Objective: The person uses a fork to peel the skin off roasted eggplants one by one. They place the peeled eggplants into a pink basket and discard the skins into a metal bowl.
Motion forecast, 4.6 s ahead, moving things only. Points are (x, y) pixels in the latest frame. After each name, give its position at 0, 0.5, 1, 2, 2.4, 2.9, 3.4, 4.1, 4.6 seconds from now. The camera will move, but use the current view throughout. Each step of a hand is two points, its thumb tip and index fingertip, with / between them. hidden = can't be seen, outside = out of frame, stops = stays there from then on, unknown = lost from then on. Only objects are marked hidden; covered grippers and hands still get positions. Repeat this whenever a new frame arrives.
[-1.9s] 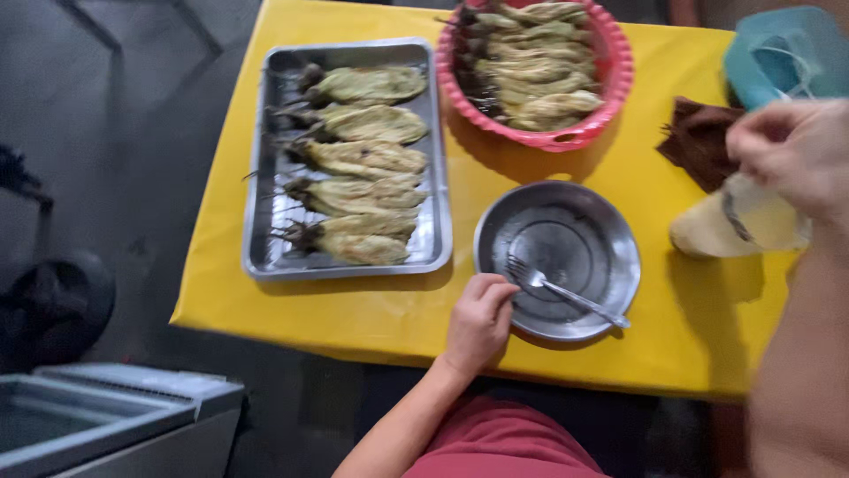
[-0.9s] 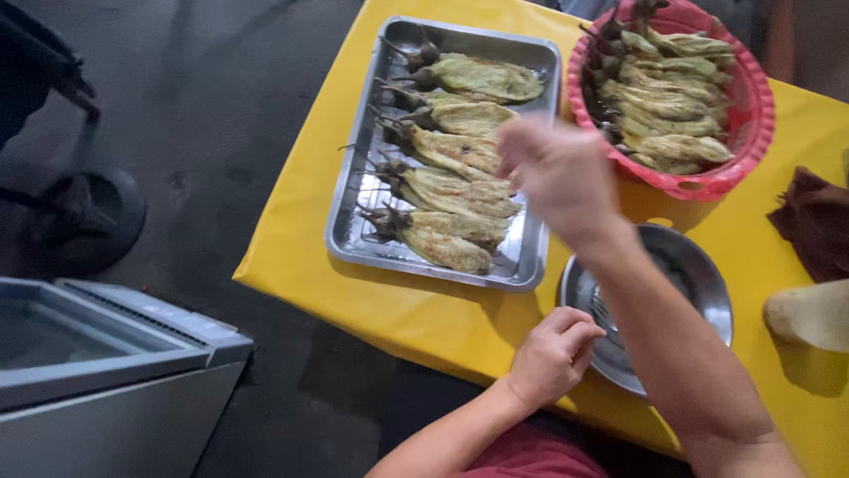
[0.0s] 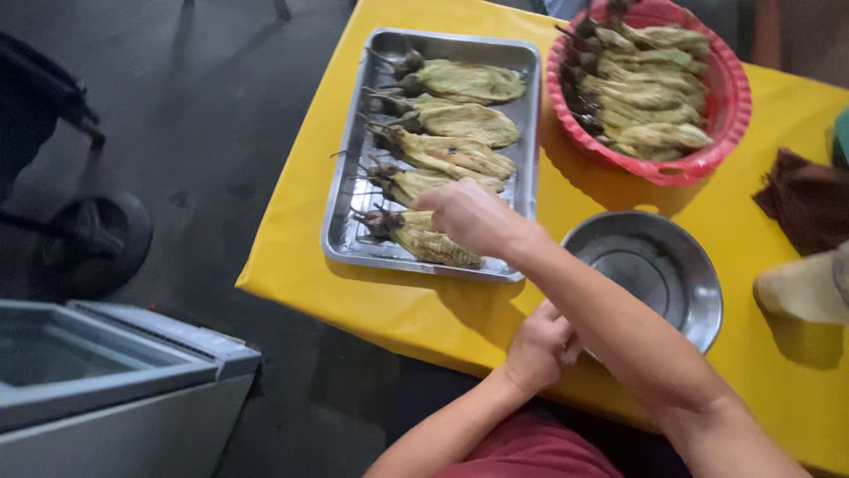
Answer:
metal fork: (609, 314) (609, 314) (602, 307) (630, 187) (640, 317) (636, 306) (635, 290) (633, 278) (613, 293)
peeled roasted eggplant: hidden hidden (576, 43) (635, 145) (607, 272) (600, 287) (602, 281) stops
left hand: (575, 341)/(587, 321) (571, 297)/(580, 278) (541, 42)/(546, 15) (595, 168)/(603, 154) (552, 305)/(561, 294) (542, 309)/(537, 291) (540, 310)/(538, 300) stops
right hand: (434, 187)/(429, 180) (615, 277)/(613, 238) (636, 324)/(631, 311) (668, 198)/(658, 184) (705, 334)/(681, 318) (675, 338)/(666, 321) (683, 319)/(673, 306) (667, 301)/(657, 289) (646, 325)/(634, 306)

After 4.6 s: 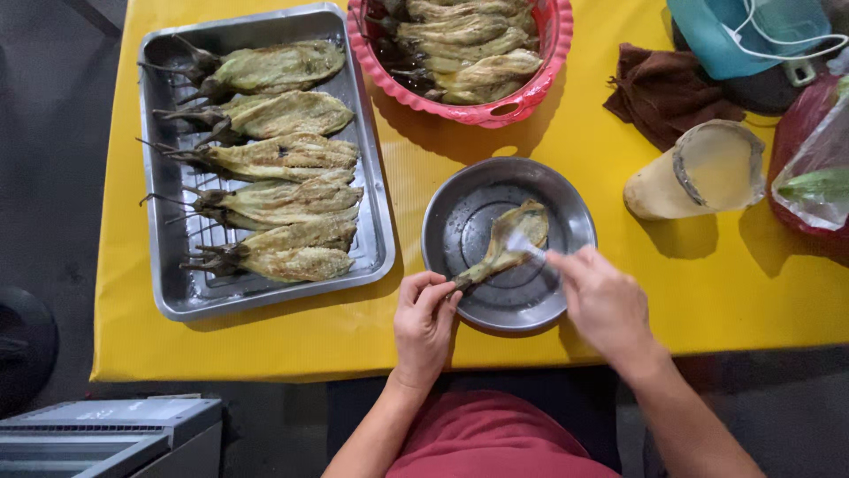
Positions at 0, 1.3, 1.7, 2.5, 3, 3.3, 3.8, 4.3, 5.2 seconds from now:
metal fork: (531, 250) (535, 271) (539, 268) (563, 288) (477, 247) (375, 129) (376, 146) (476, 163) (559, 217)
peeled roasted eggplant: (508, 243) (501, 249) (509, 250) (522, 248) (407, 230) (291, 95) (278, 66) stops
peeled roasted eggplant: hidden hidden hidden outside outside outside outside outside (507, 211)
left hand: (457, 294)/(452, 286) (463, 294)/(458, 285) (467, 294)/(462, 286) (480, 278)/(475, 269) (348, 241)/(338, 234) (218, 110)/(205, 107) (229, 54)/(195, 24) outside (456, 261)/(452, 254)
right hand: (558, 279)/(545, 263) (571, 294)/(559, 283) (583, 282)/(568, 270) (600, 299)/(586, 287) (506, 265)/(490, 245) (406, 154)/(393, 137) (419, 162)/(415, 162) (515, 196)/(505, 178) (592, 235)/(578, 221)

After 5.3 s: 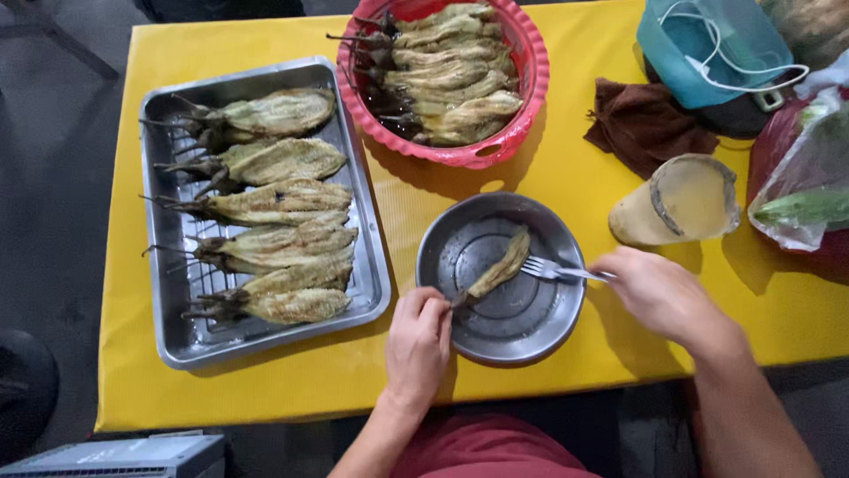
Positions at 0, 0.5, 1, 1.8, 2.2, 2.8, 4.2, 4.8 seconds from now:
metal fork: (564, 271) (537, 267) (536, 259) (494, 308) (486, 318) (490, 291) (495, 291) (353, 182)
peeled roasted eggplant: (499, 267) (491, 274) (488, 267) (488, 273) (490, 276) (491, 281) (426, 289) (263, 152)
left hand: (450, 311)/(446, 305) (438, 328)/(438, 320) (441, 333)/(440, 325) (441, 333)/(435, 320) (460, 335)/(440, 321) (458, 332)/(442, 317) (397, 316)/(379, 303) (238, 163)/(226, 148)
right hand: (606, 281)/(592, 267) (571, 292)/(561, 279) (569, 286)/(558, 273) (537, 335)/(522, 319) (534, 345)/(514, 326) (542, 319)/(520, 303) (525, 313)/(506, 293) (376, 195)/(361, 180)

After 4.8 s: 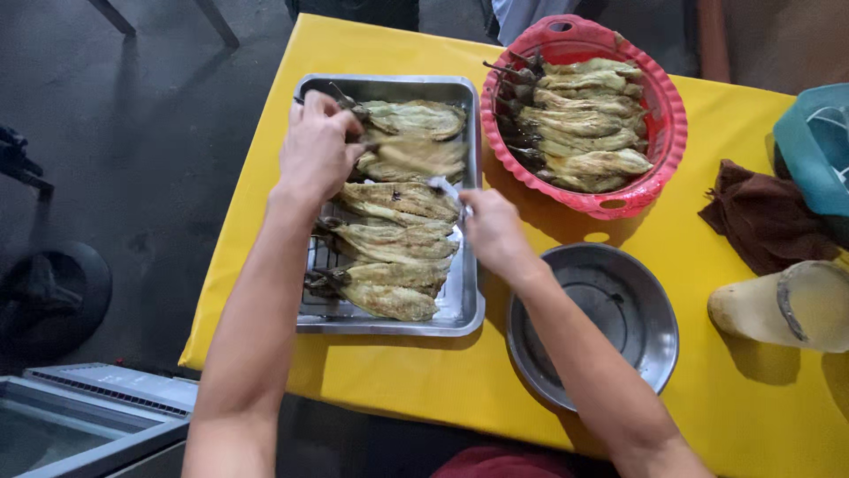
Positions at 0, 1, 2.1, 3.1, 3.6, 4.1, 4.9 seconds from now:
metal fork: (454, 195) (558, 186) (576, 305) (602, 298) (508, 298) (616, 296) (603, 319)
peeled roasted eggplant: (590, 69) (590, 69) (562, 292) (557, 297) (567, 292) (559, 300) (561, 300)
left hand: (360, 155)/(353, 139) (528, 76)/(527, 75) (509, 352)/(504, 346) (500, 352)/(496, 344) stops
right hand: (472, 212)/(462, 195) (594, 225)/(584, 212) (618, 334)/(604, 320) (630, 325)/(618, 312) (529, 326)/(527, 307) (626, 327)/(633, 300) (649, 349)/(628, 323)

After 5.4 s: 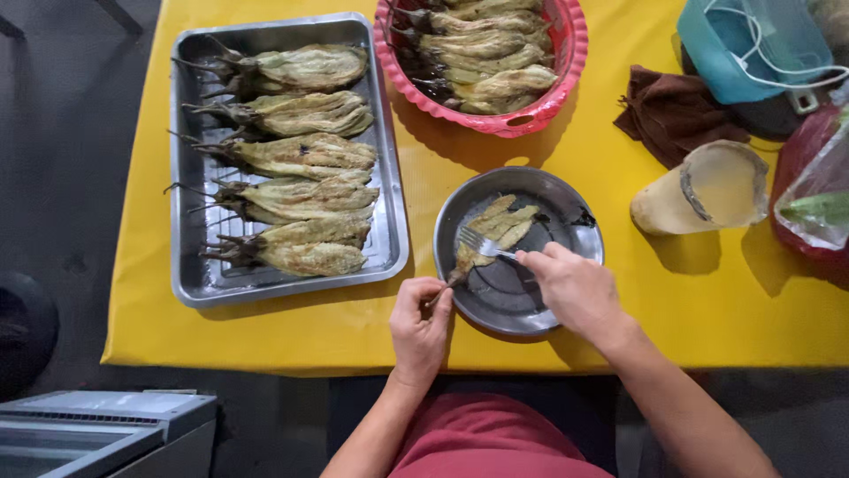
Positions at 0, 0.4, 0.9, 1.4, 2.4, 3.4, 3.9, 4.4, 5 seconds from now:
metal fork: (494, 250) (515, 244) (489, 282) (539, 252) (528, 223) (487, 255) (388, 207) (461, 227) (507, 185)
peeled roasted eggplant: (492, 234) (490, 237) (489, 239) (488, 242) (490, 243) (416, 236) (322, 168) (319, 157) (319, 157)
left hand: (449, 292)/(439, 290) (453, 294)/(442, 291) (461, 292)/(452, 285) (459, 293)/(452, 285) (461, 296)/(455, 286) (350, 250)/(349, 242) (238, 144)/(223, 140) (380, 63)/(379, 48) (432, 23)/(434, 18)
right hand: (536, 268)/(523, 260) (547, 264)/(539, 258) (534, 303)/(516, 293) (578, 278)/(564, 268) (563, 236)/(553, 229) (510, 273)/(493, 253) (417, 222)/(410, 207) (505, 249)/(497, 235) (541, 214)/(531, 199)

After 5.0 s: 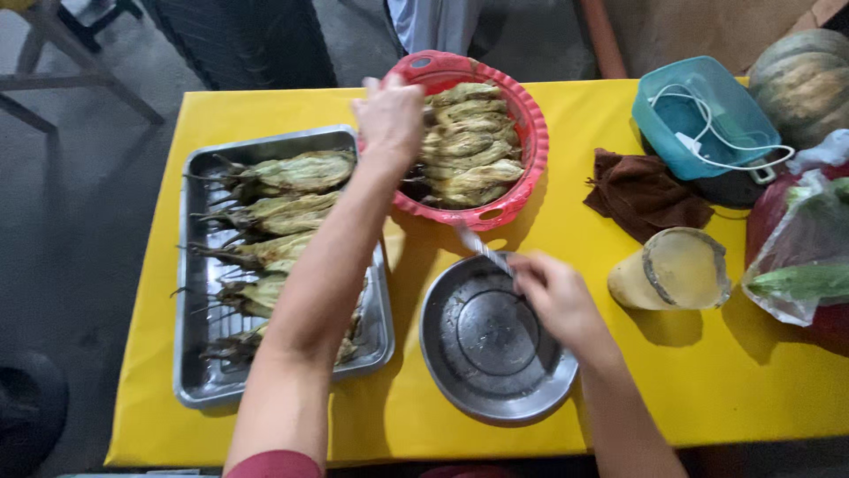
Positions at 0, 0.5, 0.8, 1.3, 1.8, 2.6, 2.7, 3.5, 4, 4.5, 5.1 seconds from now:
metal fork: (487, 252) (538, 276) (547, 311) (526, 295) (541, 293) (508, 293) (516, 298) (490, 335) (485, 353) (522, 329) (483, 339)
peeled roasted eggplant: (458, 96) (492, 265) (488, 303) (482, 307) (485, 304) (487, 302) (487, 302) (488, 306) (481, 313) stops
left hand: (413, 109)/(415, 104) (457, 322)/(447, 319) (447, 355)/(440, 351) (441, 360)/(433, 354) (443, 363)/(435, 358) (445, 365)/(436, 361) stops
right hand: (521, 281)/(510, 265) (567, 296)/(554, 280) (587, 322)/(579, 312) (564, 314)/(556, 307) (575, 310)/(567, 300) (546, 316)/(535, 307) (548, 320)/(537, 308) (538, 361)/(520, 347) (530, 376)/(516, 361) (561, 353)/(548, 339) (525, 363)/(513, 349)

